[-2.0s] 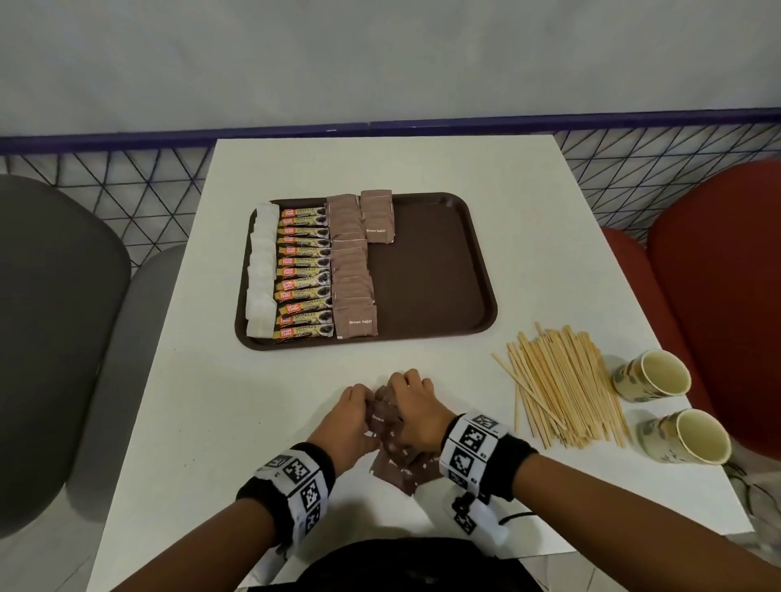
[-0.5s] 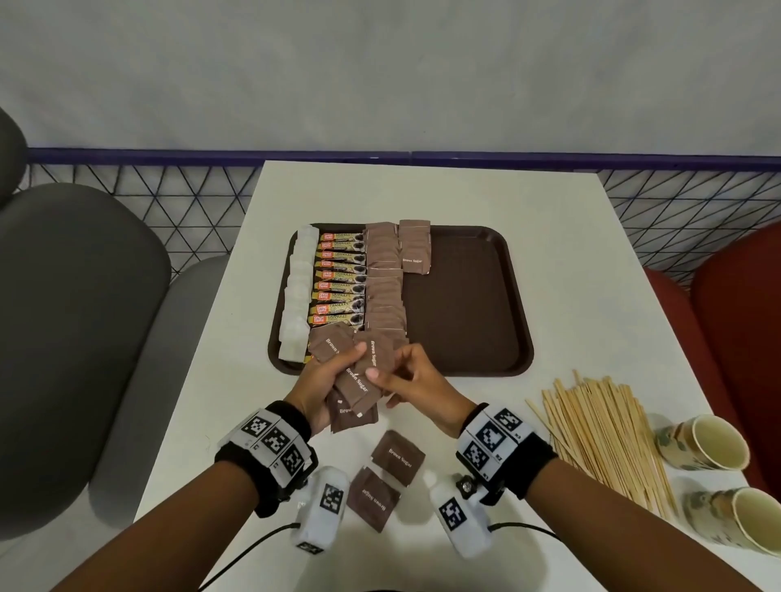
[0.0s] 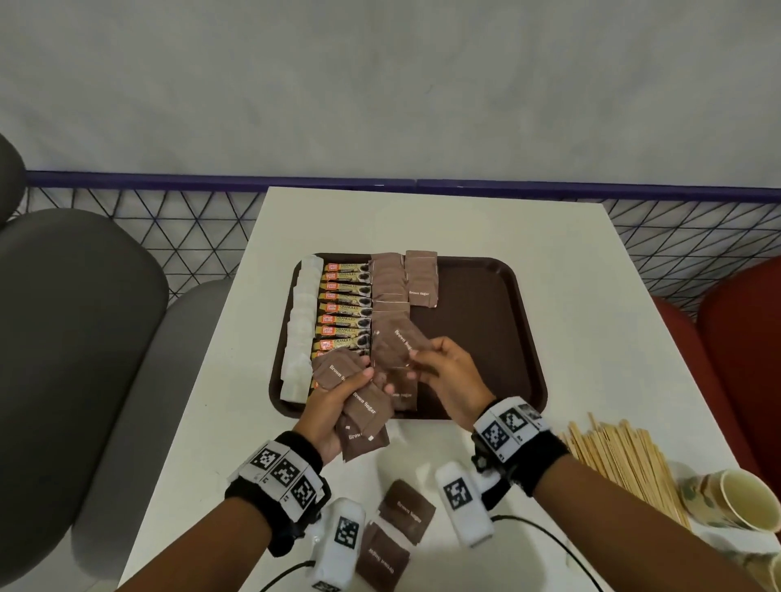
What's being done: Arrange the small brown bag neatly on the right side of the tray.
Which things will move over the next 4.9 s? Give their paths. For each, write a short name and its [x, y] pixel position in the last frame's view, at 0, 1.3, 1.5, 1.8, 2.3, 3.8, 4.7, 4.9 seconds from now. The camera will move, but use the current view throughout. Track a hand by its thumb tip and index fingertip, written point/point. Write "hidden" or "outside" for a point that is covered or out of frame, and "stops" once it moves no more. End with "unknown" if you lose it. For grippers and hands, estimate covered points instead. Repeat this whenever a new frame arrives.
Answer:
bunch of brown sugar packets: [351, 400] [321, 374] [325, 374] [321, 373] [313, 369] [321, 357] [307, 358] [307, 358]
brown sugar packet: [399, 341] [421, 296] [421, 296] [421, 296] [421, 296] hidden hidden hidden
brown sugar packet: hidden [336, 370] [342, 369] [340, 372] [404, 327] [422, 297] [422, 297] hidden
brown sugar packet: hidden hidden hidden hidden hidden [350, 342] [443, 309] [430, 309]
left hand: [373, 370]/[373, 356] [333, 339]/[332, 338] [337, 338]/[343, 341] [328, 340]/[329, 338] [319, 350]/[316, 343] [337, 347]/[331, 330] [322, 350]/[314, 331] [321, 353]/[317, 332]
right hand: [410, 352]/[420, 350] [388, 319]/[396, 316] [347, 377]/[366, 368] [358, 398]/[364, 373] [410, 333]/[417, 328] [369, 342]/[382, 344] [449, 313]/[452, 314] [433, 313]/[441, 315]

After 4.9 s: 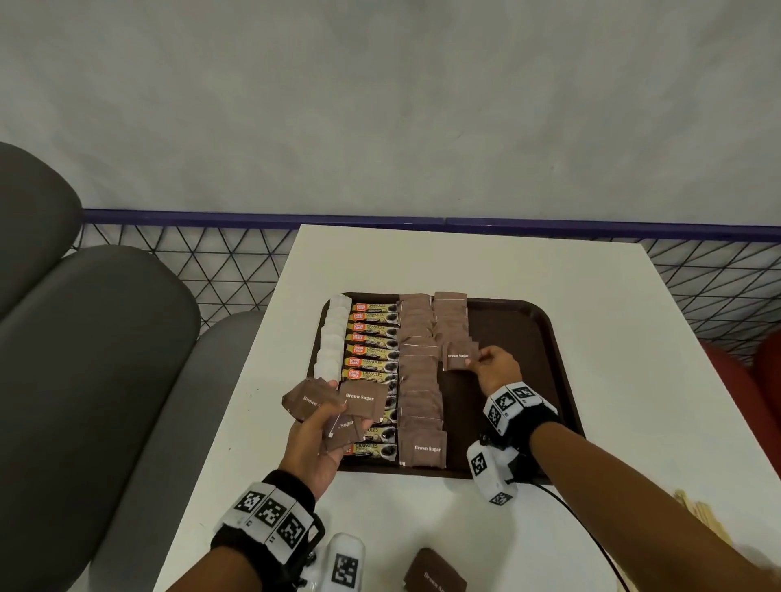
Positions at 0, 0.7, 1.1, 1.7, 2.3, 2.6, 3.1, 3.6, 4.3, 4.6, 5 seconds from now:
brown sugar packet: [362, 398] [374, 395] [381, 398] [474, 354] [458, 363] [455, 361] [454, 361] [458, 368] hidden hidden hidden
brown sugar packet: hidden hidden hidden hidden hidden [351, 410] [364, 401] [373, 402] [465, 368] [457, 369] [454, 367]
left hand: [348, 404]/[344, 381] [361, 403]/[355, 378] [370, 405]/[363, 383] [356, 410]/[357, 394] [352, 406]/[352, 393] [351, 413]/[352, 392] [358, 403]/[356, 386] [365, 402]/[370, 390] [350, 409]/[353, 396] stops
right hand: [462, 359]/[472, 363] [459, 344]/[468, 338] [384, 390]/[384, 385] [475, 365]/[478, 361] [465, 370]/[473, 357] [461, 370]/[475, 355] [454, 351]/[481, 329] [378, 411]/[385, 401] [477, 371]/[474, 363] [469, 370]/[463, 358] [467, 369]/[473, 354]

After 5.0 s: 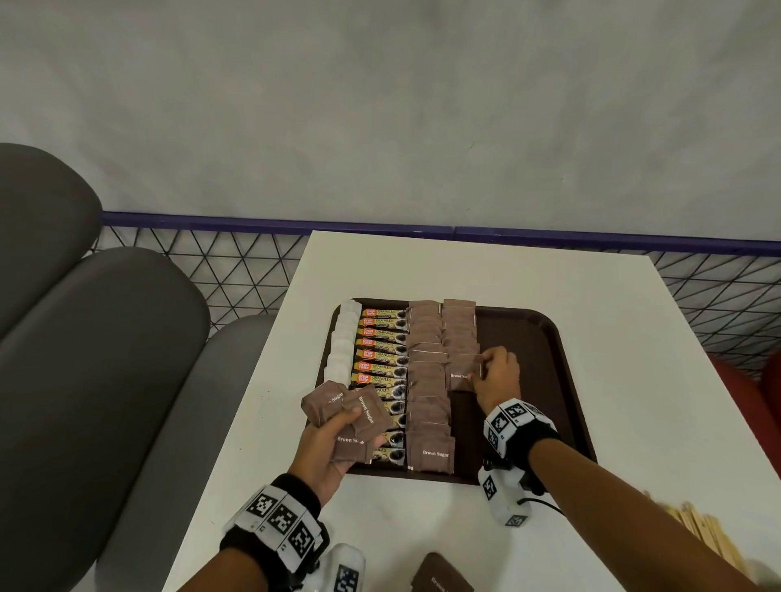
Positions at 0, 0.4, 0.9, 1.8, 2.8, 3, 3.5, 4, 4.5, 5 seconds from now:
bunch of brown sugar packets: [345, 419] [353, 421] [360, 427] [354, 423] [379, 430] [376, 434] [369, 426] stops
brown sugar packet: [367, 410] [382, 410] [406, 395] [465, 384] [473, 389] [473, 389] hidden hidden hidden hidden
brown sugar packet: hidden hidden hidden hidden [407, 428] [429, 418] [472, 390] [467, 392] [476, 399] hidden
brown sugar packet: hidden hidden hidden hidden hidden hidden hidden [395, 425] [401, 429] [450, 394]
left hand: [361, 410]/[364, 394] [372, 409]/[372, 394] [380, 432]/[390, 409] [372, 426]/[376, 410] [395, 426]/[407, 414] [390, 436]/[401, 420] [382, 423]/[387, 408] [382, 420]/[386, 407] [390, 421]/[394, 406] [379, 426]/[392, 413]
right hand: [475, 376]/[482, 361] [419, 388]/[420, 384] [403, 405]/[409, 401] [471, 386]/[482, 384] [405, 425]/[415, 427] [426, 419]/[434, 410] [487, 392]/[484, 382] [475, 394]/[489, 373] [411, 405]/[415, 396] [451, 394]/[452, 389]

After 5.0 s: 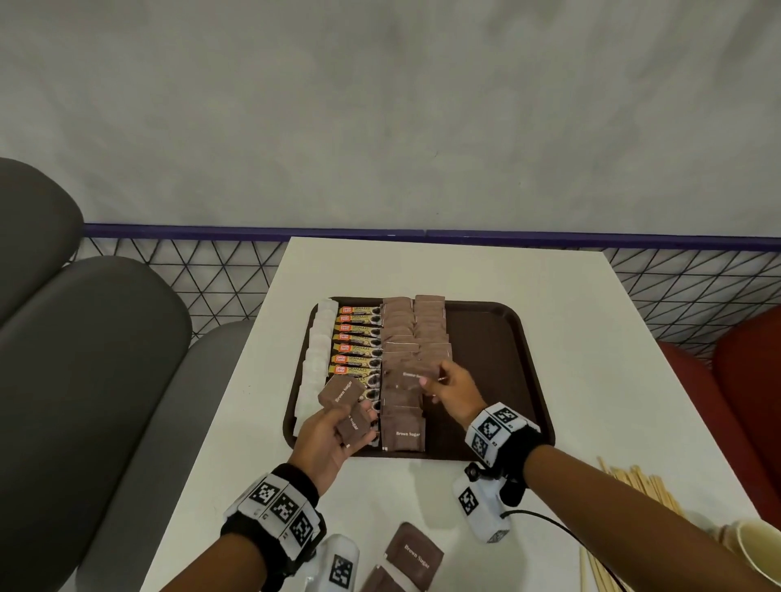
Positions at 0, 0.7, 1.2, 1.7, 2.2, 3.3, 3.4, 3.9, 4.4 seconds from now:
bunch of brown sugar packets: [345, 406] [349, 403] [355, 413] [355, 420] hidden hidden hidden hidden hidden
brown sugar packet: [417, 375] [437, 386] [448, 389] [448, 389] hidden hidden hidden hidden hidden
brown sugar packet: [342, 392] [356, 385] [370, 391] [378, 393] [438, 389] [444, 395] [444, 395] hidden hidden
brown sugar packet: hidden hidden hidden hidden [346, 419] [363, 409] [363, 411] [446, 392] [439, 398]
left hand: [352, 406]/[364, 393] [353, 398]/[358, 388] [364, 403]/[367, 392] [368, 404]/[375, 398] [345, 405]/[361, 407] [352, 404]/[345, 401] [354, 406]/[347, 406] [353, 441]/[351, 432] [370, 501]/[372, 483]
right hand: [420, 377]/[421, 371] [447, 392]/[456, 375] [390, 380]/[387, 380] [388, 392]/[391, 383] [450, 391]/[457, 382] [390, 381]/[388, 383] [371, 399]/[367, 392] [454, 392]/[459, 388] [439, 400]/[448, 382]

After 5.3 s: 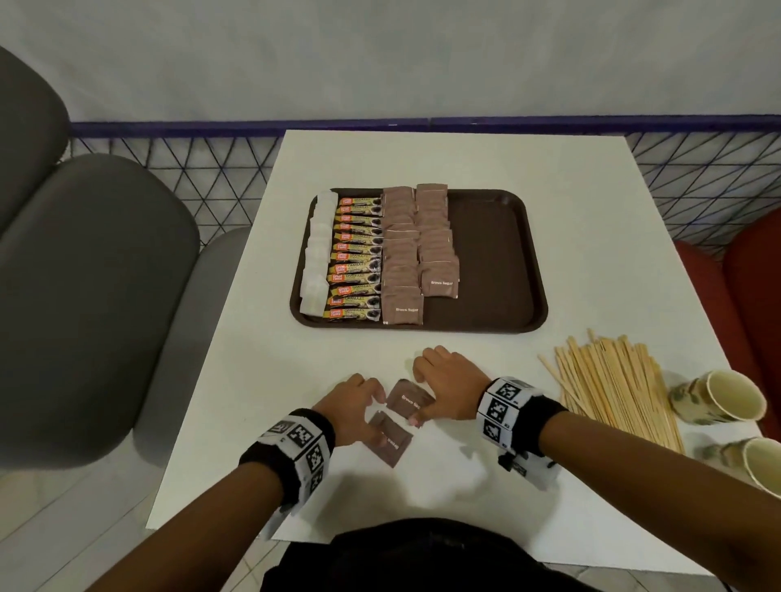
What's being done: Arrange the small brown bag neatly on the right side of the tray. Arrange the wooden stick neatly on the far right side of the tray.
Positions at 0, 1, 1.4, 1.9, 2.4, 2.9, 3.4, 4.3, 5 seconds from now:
brown sugar packet: [410, 400] [439, 285] [436, 289] [434, 270] [434, 270] [434, 270] [434, 270] hidden hidden
brown sugar packet: [388, 438] [374, 350] [380, 325] [405, 301] [441, 308] stops
left hand: [385, 435]/[383, 397] [366, 354]/[365, 350] [372, 329]/[366, 322] [395, 312]/[394, 301] [374, 323]/[377, 309] [368, 325]/[370, 309] [368, 322]/[371, 307] [413, 326]/[432, 322] [527, 394]/[527, 372]
right hand: [410, 419]/[421, 378] [452, 287]/[447, 282] [452, 287]/[447, 279] [418, 309]/[414, 298] [443, 303]/[445, 295] [441, 274]/[432, 252] [437, 264]/[433, 242] [484, 283]/[495, 255] [610, 361]/[650, 354]

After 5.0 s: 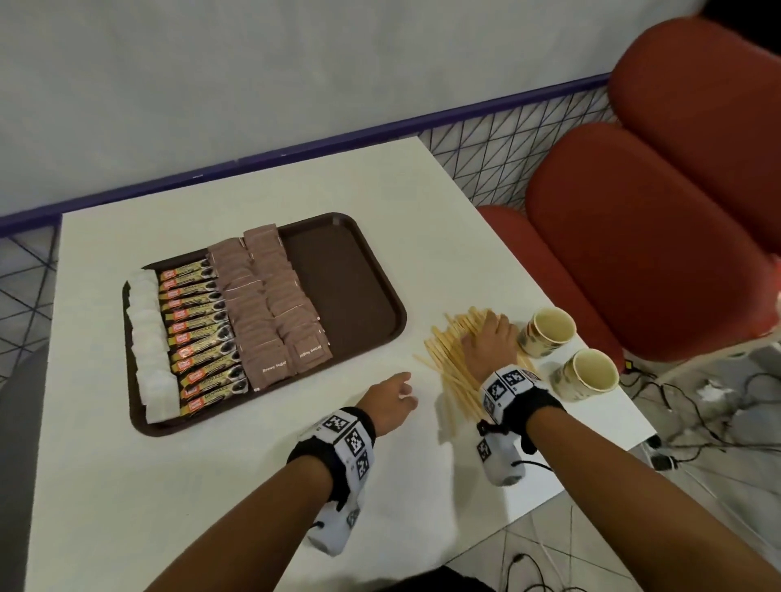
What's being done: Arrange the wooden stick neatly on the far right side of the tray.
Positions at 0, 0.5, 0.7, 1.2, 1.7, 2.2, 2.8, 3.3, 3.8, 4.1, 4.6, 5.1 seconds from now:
bundle of wooden sticks: [473, 364] [438, 374] [433, 376] [420, 388] [420, 389] [427, 384] [369, 345] [323, 343] [311, 349] [303, 349] [296, 354] [225, 268]
left hand: [413, 397]/[408, 375] [391, 387]/[383, 372] [403, 386]/[395, 372] [399, 394]/[415, 385] [400, 410]/[417, 391] [398, 411]/[419, 378] [392, 397]/[390, 356] [351, 387]/[347, 383] [343, 373]/[342, 364] [349, 358]/[341, 351] [337, 352]/[332, 341] [269, 258]/[265, 255]
right hand: [467, 335]/[494, 316] [448, 347]/[477, 337] [417, 371]/[459, 343] [416, 381]/[430, 369] [398, 372]/[424, 371] [399, 386]/[407, 382] [351, 344]/[350, 325] [292, 329]/[317, 281] [283, 311]/[299, 273] [276, 285]/[264, 278] [261, 257]/[254, 294] [335, 263]/[314, 272]

